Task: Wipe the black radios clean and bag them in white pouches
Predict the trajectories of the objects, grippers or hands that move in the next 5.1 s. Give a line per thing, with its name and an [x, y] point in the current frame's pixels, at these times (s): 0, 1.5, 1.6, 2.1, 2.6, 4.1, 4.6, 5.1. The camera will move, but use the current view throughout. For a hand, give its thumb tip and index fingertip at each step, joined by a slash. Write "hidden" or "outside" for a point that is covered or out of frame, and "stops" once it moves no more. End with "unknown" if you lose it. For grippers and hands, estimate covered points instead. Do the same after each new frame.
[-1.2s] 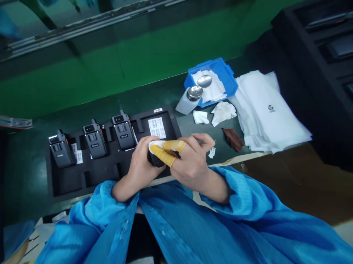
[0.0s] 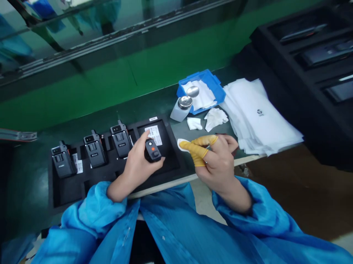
black radio: [153, 150] [149, 126] stops
black radio: [121, 140] [122, 159] [120, 163] [118, 168] [118, 167] [119, 170] [122, 171] [118, 141]
small white cleaning wipe: [183, 144] [143, 144] [135, 150] [115, 159] [115, 156] [122, 166] [117, 159] [141, 145]
left hand: [159, 153]/[150, 128] [127, 167]/[116, 142] [127, 170]/[119, 148] [124, 172]/[118, 149] [124, 171]/[118, 151] [125, 174]/[119, 155] [126, 175]/[121, 156] [129, 145]/[108, 125]
right hand: [197, 151]/[179, 145] [155, 147]/[140, 144] [148, 153]/[135, 152] [125, 159]/[118, 166] [127, 156]/[118, 161] [138, 162]/[122, 168] [130, 157]/[123, 163] [154, 150]/[141, 151]

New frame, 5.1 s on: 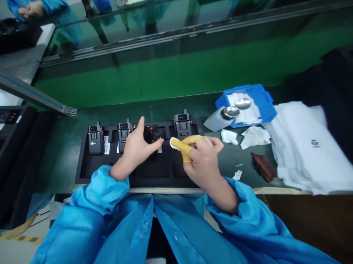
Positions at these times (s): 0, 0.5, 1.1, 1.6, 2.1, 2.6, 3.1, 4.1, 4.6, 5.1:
black radio: [125, 133] [126, 143] [128, 155] [130, 160] [133, 159] [131, 159] [132, 158] [131, 158] [127, 148] [123, 134]
small white cleaning wipe: [174, 143] [183, 147] [152, 145] [127, 151] [135, 153] [129, 149] [139, 146] [136, 154] [149, 150] [156, 150]
left hand: [160, 141]/[145, 117] [142, 128]/[130, 114] [133, 161]/[128, 141] [137, 164]/[132, 145] [138, 163]/[136, 145] [137, 163]/[135, 147] [137, 163]/[135, 146] [137, 163]/[134, 147] [134, 151]/[126, 135] [120, 127]/[112, 119]
right hand: [188, 152]/[174, 149] [196, 156]/[187, 157] [163, 149]/[153, 149] [138, 155]/[130, 158] [145, 154]/[135, 159] [139, 152]/[131, 156] [150, 150]/[138, 152] [143, 157]/[136, 160] [161, 156]/[151, 159] [170, 158]/[160, 160]

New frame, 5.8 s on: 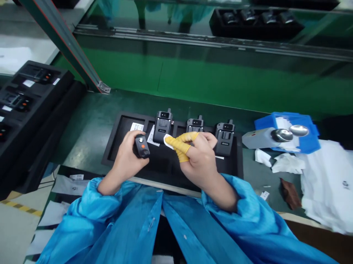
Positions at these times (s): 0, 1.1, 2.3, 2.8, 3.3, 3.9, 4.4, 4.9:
black radio: [142, 146] [142, 151] [139, 153] [140, 153] [139, 152] [139, 153] [139, 152] [131, 122]
small white cleaning wipe: [168, 140] [143, 140] [142, 144] [146, 145] [146, 141] [143, 149] [161, 146] [197, 142]
left hand: [143, 153]/[144, 135] [143, 157]/[147, 139] [144, 157]/[145, 140] [146, 156]/[145, 140] [143, 158]/[142, 140] [143, 159]/[145, 141] [141, 158]/[143, 140] [139, 125]/[120, 103]
right hand: [179, 145]/[167, 143] [157, 144]/[141, 146] [153, 151]/[143, 153] [156, 155]/[148, 161] [157, 147]/[148, 152] [159, 150]/[138, 152] [172, 147]/[159, 148] [208, 147]/[194, 142]

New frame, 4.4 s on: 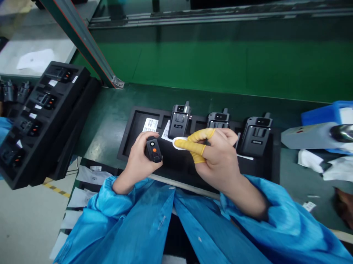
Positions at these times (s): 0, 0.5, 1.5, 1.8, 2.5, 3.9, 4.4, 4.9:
black radio: [154, 149] [145, 117] [145, 113] [146, 118] stops
small white cleaning wipe: [179, 143] [221, 140] [342, 128] [300, 105] [149, 105] [153, 106] [146, 109] [166, 101]
left hand: [156, 155]/[159, 137] [153, 120]/[134, 97] [155, 124]/[138, 104] [148, 135]/[142, 121] [144, 138]/[148, 136] stops
right hand: [192, 145]/[177, 146] [238, 146]/[219, 140] outside/[352, 133] [314, 120]/[303, 97] [153, 103]/[152, 110] [152, 103]/[156, 113] [148, 104]/[153, 112] [164, 99]/[169, 108]

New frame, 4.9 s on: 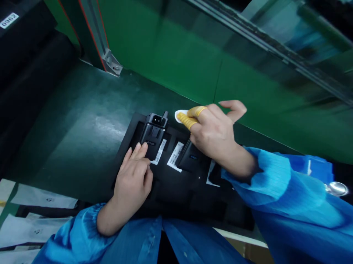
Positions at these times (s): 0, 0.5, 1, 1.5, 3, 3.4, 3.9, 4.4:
small white cleaning wipe: [180, 116] [163, 122] [159, 116] [172, 125] [150, 189] [155, 195] stops
left hand: [145, 166]/[152, 165] [145, 166]/[152, 166] [145, 167]/[152, 167] [148, 175]/[154, 174] [146, 169]/[147, 159] [145, 168]/[147, 161] [144, 168]/[147, 167] [144, 168]/[147, 169]
right hand: [186, 119]/[184, 128] [173, 128]/[168, 134] [167, 119]/[162, 127] [183, 130]/[172, 133] [153, 213]/[154, 205] [163, 158]/[151, 150] [150, 143]/[133, 126] [145, 145]/[134, 128]

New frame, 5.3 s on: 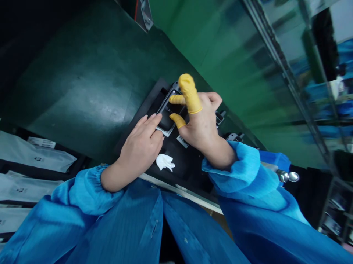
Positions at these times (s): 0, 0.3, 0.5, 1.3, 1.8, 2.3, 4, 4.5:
right hand: [176, 113]/[168, 94] [175, 111]/[168, 88] [173, 110]/[165, 84] [164, 112]/[162, 85] [165, 113]/[164, 91] [166, 109]/[165, 82] [165, 129]/[166, 115] [165, 132]/[169, 128]

